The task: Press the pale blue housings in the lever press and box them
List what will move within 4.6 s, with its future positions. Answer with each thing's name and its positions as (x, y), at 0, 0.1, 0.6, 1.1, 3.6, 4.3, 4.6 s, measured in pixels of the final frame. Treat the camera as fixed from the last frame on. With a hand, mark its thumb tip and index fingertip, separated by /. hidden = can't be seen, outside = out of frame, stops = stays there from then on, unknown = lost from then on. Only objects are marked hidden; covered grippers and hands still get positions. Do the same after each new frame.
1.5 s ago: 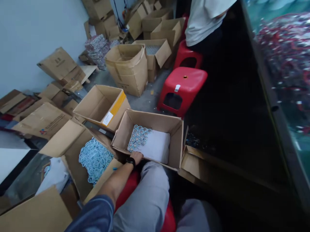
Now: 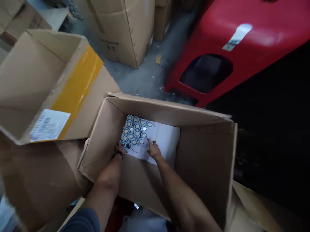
left hand: (128, 148)/(126, 144) (129, 150)/(124, 143) (135, 150)/(129, 142) (135, 149)/(131, 141) unknown
right hand: (147, 150)/(148, 140) (147, 149)/(146, 139) (142, 146)/(141, 136) (139, 142)/(140, 131) unknown

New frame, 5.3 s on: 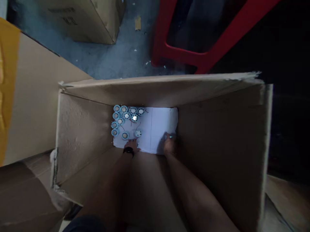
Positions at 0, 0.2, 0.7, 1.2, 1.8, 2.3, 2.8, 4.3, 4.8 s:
pale blue housing: hidden (150, 136) (152, 145) (167, 193) hidden hidden hidden hidden hidden
right hand: (159, 138)/(163, 135) (148, 139)/(151, 133) (147, 144)/(150, 143) (164, 201)/(170, 169) unknown

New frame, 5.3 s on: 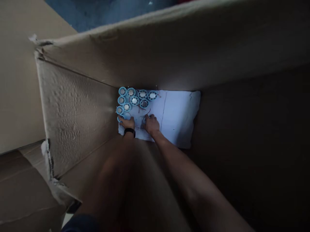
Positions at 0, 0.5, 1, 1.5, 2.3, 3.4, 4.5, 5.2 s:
pale blue housing: (153, 95) (153, 95) (153, 95) (153, 95) (150, 96) (274, 210) hidden hidden
pale blue housing: (144, 103) (144, 103) (144, 103) (144, 103) (144, 102) (159, 168) hidden hidden
pale blue housing: (120, 119) (121, 118) (121, 119) (121, 118) (121, 118) (128, 142) hidden hidden
pale blue housing: (144, 121) (151, 113) (153, 106) hidden hidden (199, 164) hidden hidden
right hand: (143, 125)/(144, 116) (148, 118)/(151, 106) (152, 110)/(156, 94) (138, 107)/(147, 93) (140, 103)/(149, 95) (180, 161)/(191, 144) unknown

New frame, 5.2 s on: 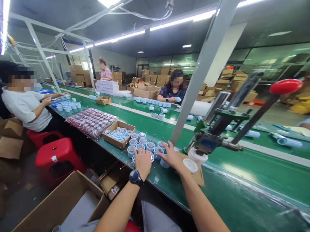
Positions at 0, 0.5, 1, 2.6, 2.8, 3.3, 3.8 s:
pale blue housing: outside outside outside outside outside outside (60, 202)
pale blue housing: outside outside outside hidden outside outside (65, 198)
pale blue housing: outside outside outside hidden outside (58, 229) (67, 187)
left hand: (149, 154)/(148, 154) (132, 173)/(133, 168) outside outside outside outside unknown

